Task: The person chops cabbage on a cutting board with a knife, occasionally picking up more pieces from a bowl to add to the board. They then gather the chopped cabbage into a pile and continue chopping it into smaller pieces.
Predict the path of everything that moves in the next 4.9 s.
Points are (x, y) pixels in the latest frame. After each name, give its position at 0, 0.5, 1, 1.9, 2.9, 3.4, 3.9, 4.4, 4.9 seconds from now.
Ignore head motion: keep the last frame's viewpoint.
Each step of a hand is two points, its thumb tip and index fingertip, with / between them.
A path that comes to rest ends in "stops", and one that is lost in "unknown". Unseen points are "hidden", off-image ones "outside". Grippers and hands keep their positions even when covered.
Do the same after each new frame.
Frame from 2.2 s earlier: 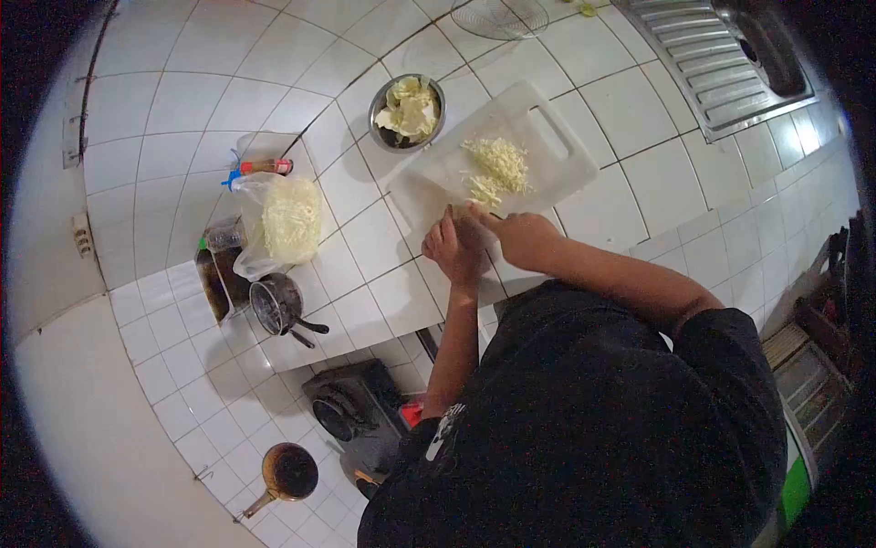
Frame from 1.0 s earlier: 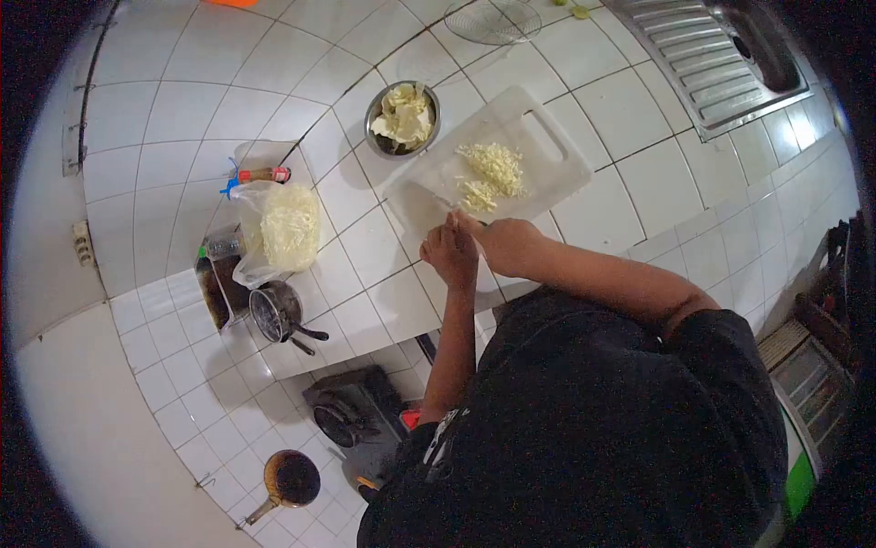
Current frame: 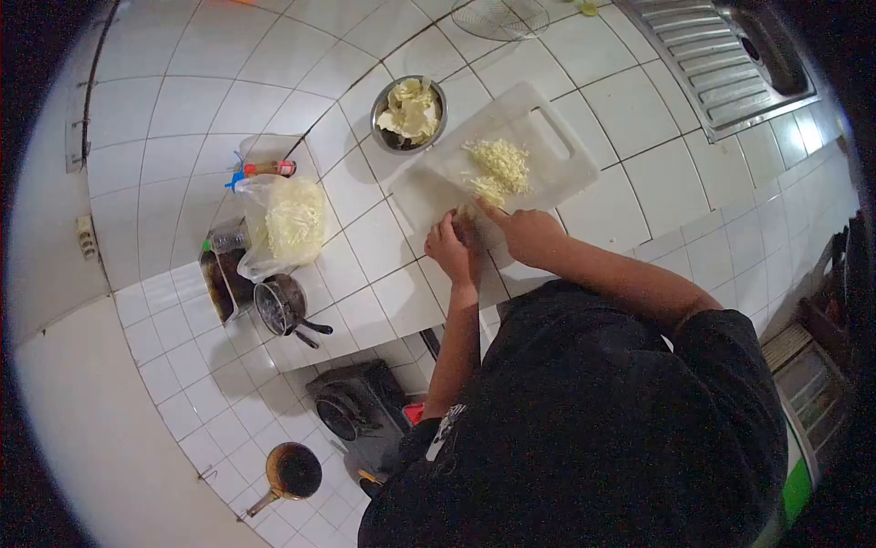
left hand: (463, 216)/(448, 207) (460, 214)/(452, 213) (463, 214)/(458, 208) stops

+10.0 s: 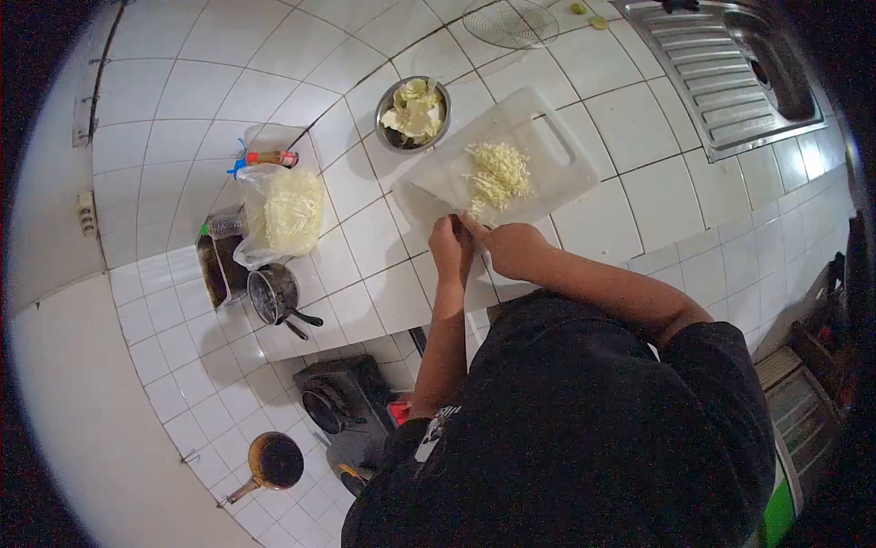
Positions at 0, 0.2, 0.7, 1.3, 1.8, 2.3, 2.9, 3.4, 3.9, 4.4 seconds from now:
black-handled kitchen knife: (450, 208) (471, 201) (470, 195) (475, 199) (465, 202) (505, 211) (503, 198) (505, 191) (466, 216) (459, 216)
pale cabbage leaf piece: hidden hidden hidden hidden hidden (402, 122) (404, 106) (446, 206) (436, 214) (443, 214)
left hand: (461, 220)/(457, 217) (460, 219)/(459, 212) (424, 235)/(411, 223) (458, 249)/(439, 228) (507, 216)/(497, 191) (426, 141)/(416, 123) (399, 107)/(398, 103) (421, 187)/(427, 187) (429, 208)/(419, 207) (430, 211)/(420, 201)
right hand: (494, 245)/(464, 210) (506, 234)/(476, 197) (513, 237)/(484, 197) (513, 237)/(496, 204) (527, 238)/(509, 194) (545, 240)/(534, 188) (547, 234)/(532, 192) (544, 228)/(534, 200) (497, 239)/(480, 208) (487, 251)/(468, 214)

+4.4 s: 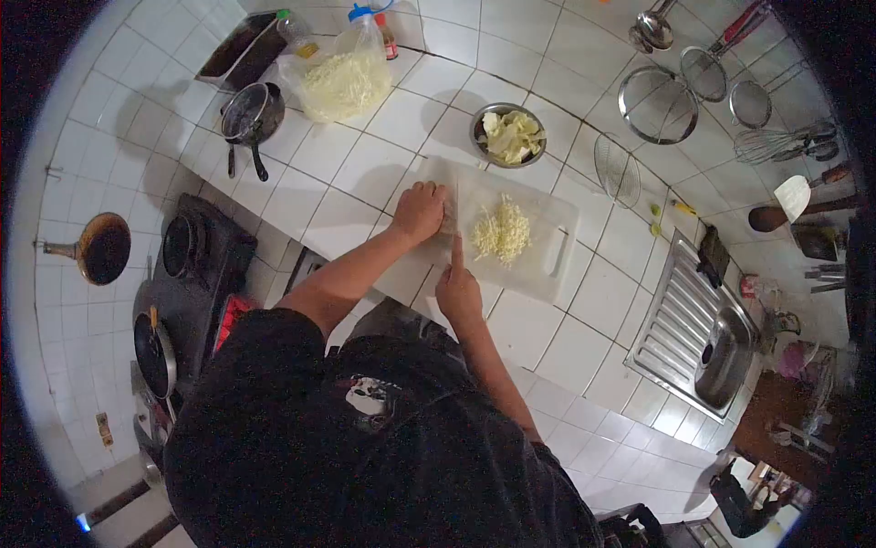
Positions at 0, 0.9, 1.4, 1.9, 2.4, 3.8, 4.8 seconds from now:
black-handled kitchen knife: (457, 229) (452, 211) (449, 207) (444, 211) (447, 210) (430, 203) (452, 211)
left hand: (439, 202)/(440, 189) (433, 223)/(432, 209) (434, 226)/(436, 207) (433, 225)/(435, 209) (433, 221)/(432, 204) stops
right hand: (447, 269)/(463, 234) (443, 254)/(461, 217) (439, 253)/(457, 216) (433, 252)/(453, 216) (436, 255)/(456, 220) (425, 235)/(447, 198) (441, 249)/(462, 217)

